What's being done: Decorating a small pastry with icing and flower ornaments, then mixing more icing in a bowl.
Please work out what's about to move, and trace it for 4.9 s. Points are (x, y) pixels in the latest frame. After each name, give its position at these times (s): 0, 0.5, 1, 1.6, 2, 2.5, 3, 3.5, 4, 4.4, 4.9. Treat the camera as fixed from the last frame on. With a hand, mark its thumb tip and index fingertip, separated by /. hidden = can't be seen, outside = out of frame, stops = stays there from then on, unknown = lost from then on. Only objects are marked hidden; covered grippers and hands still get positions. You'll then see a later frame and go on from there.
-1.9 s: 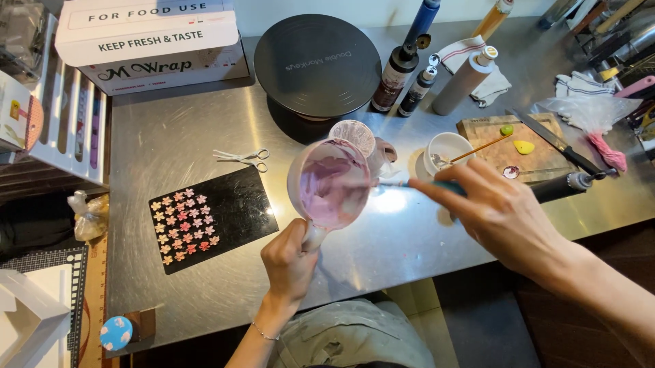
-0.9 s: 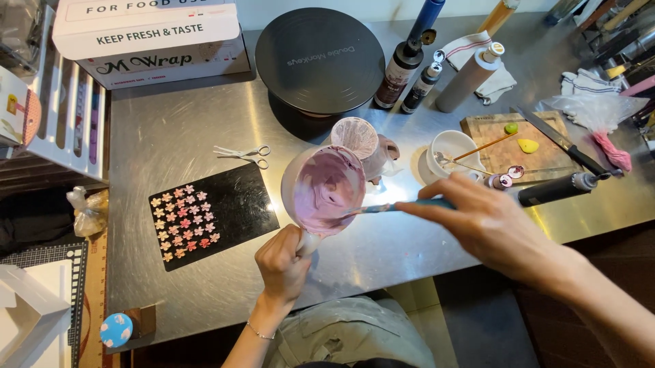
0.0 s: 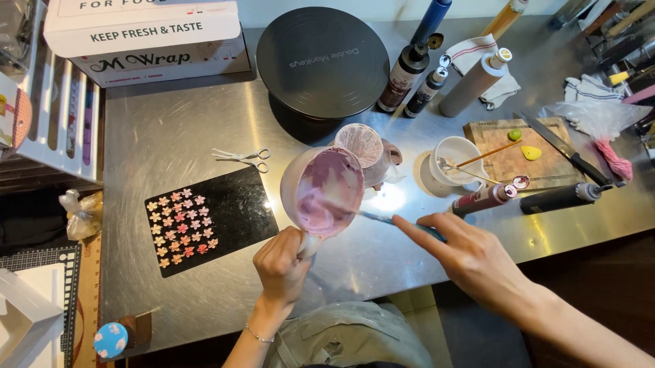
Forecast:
white plastic mixing jug with handle: (322, 192) (335, 198) (343, 199) (337, 204) (338, 207) (338, 209) (331, 211) (333, 194) (309, 164) (332, 167) (344, 172)
blue silicone spatula: (381, 219) (378, 231) (394, 208) (385, 237) (395, 215) (392, 199) (365, 252) (374, 214) (385, 169) (417, 147) (419, 149)
left hand: (311, 233)/(298, 252) (316, 236)/(308, 258) (313, 245)/(310, 259) (311, 250)/(301, 261) (306, 255)/(301, 264) (309, 252)/(294, 271) (306, 250)/(290, 256) (302, 231)/(300, 232) (285, 211)/(274, 237) (312, 221)/(291, 234) (318, 225)/(300, 239)
right hand: (448, 234)/(404, 213) (426, 248)/(405, 231) (426, 227)/(424, 222) (444, 238)/(406, 223) (446, 229)/(424, 212) (433, 206)/(414, 197) (404, 263)/(387, 252) (407, 217)/(407, 215) (446, 177)/(411, 166) (470, 164)/(441, 154) (490, 155)/(449, 149)

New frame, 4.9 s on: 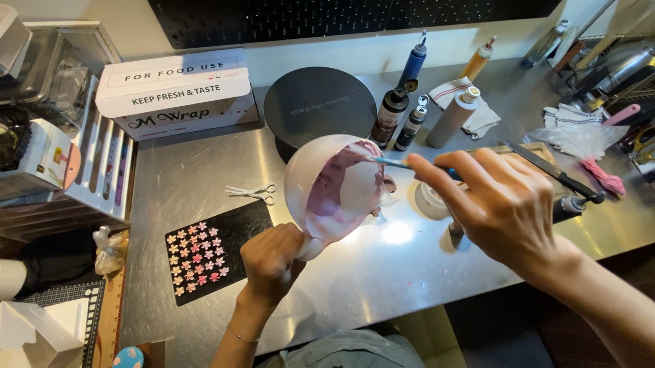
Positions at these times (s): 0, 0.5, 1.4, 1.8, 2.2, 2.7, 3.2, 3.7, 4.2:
white plastic mixing jug with handle: (334, 189) (339, 189) (320, 157) (336, 167) (321, 163) (282, 180) (268, 218) (285, 213) (306, 211)
blue silicone spatula: (389, 163) (370, 186) (368, 160) (381, 158) (351, 195) (388, 202) (376, 191) (421, 213) (343, 254)
left hand: (313, 235)/(298, 250) (311, 227)/(291, 245) (289, 191)/(279, 213) (301, 201)/(286, 221) (298, 196)/(297, 219) (292, 223)/(276, 229) (281, 255)/(267, 265) (296, 251)/(283, 256) (294, 243)/(290, 266)
right hand: (446, 163)/(411, 160) (414, 173)/(390, 174) (420, 162)/(390, 155) (431, 149)/(400, 150) (379, 211)/(367, 198) (406, 215)/(392, 213) (393, 211)/(388, 200) (426, 245)/(430, 230) (372, 266)/(363, 252)

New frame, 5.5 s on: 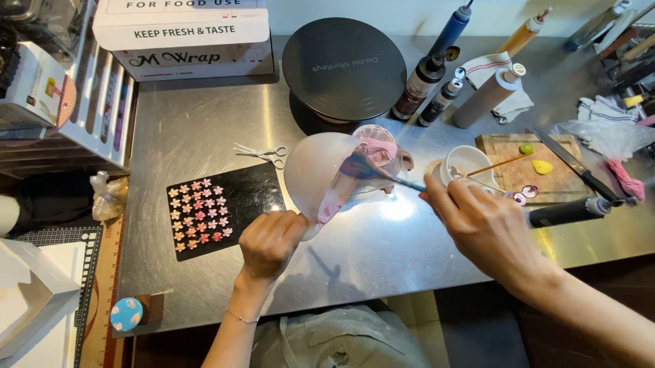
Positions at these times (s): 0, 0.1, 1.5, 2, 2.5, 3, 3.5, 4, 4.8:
white plastic mixing jug with handle: (322, 178) (324, 177) (368, 227) (377, 221) stops
blue silicone spatula: (391, 179) (387, 194) (419, 216) (401, 231) stops
clear piping bag for pink icing: (376, 149) (376, 149) (376, 149) (376, 149) (346, 167) (337, 157) (370, 76) (487, 144) (488, 181)
left hand: (307, 214)/(299, 227) (298, 207)/(301, 228) (359, 255)/(344, 254) (308, 210)/(313, 207) (291, 173)/(300, 171) (311, 178)/(315, 176) (346, 110)/(338, 108) (356, 140)/(397, 131) (418, 150)/(406, 136)
right hand: (427, 198)/(426, 179) (422, 203)/(418, 198) (439, 241)/(436, 227) (427, 212)/(418, 201) (313, 225)/(315, 211) (287, 182)/(312, 174) (326, 195)/(348, 182) (438, 163)/(446, 143) (475, 222)/(478, 155)

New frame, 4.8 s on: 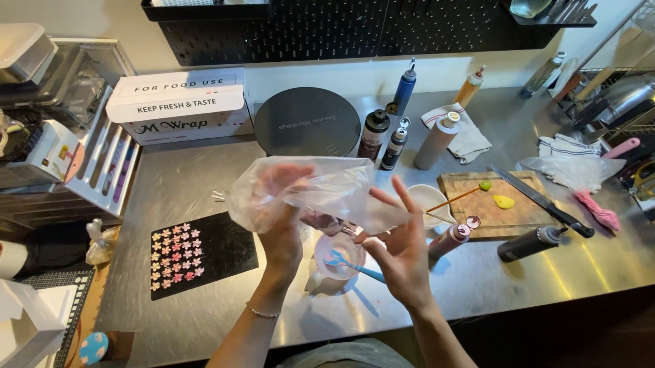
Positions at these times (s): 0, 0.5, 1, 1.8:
clear piping bag for pink icing: (319, 197) (323, 200) (335, 199) (366, 217)
left hand: (310, 182)/(304, 172) (332, 178)/(319, 189) (356, 118)/(346, 133) (385, 276)/(378, 235)
right hand: (374, 243)/(388, 188) (486, 168)/(483, 132) (326, 176)/(325, 216) (358, 214)/(353, 222)

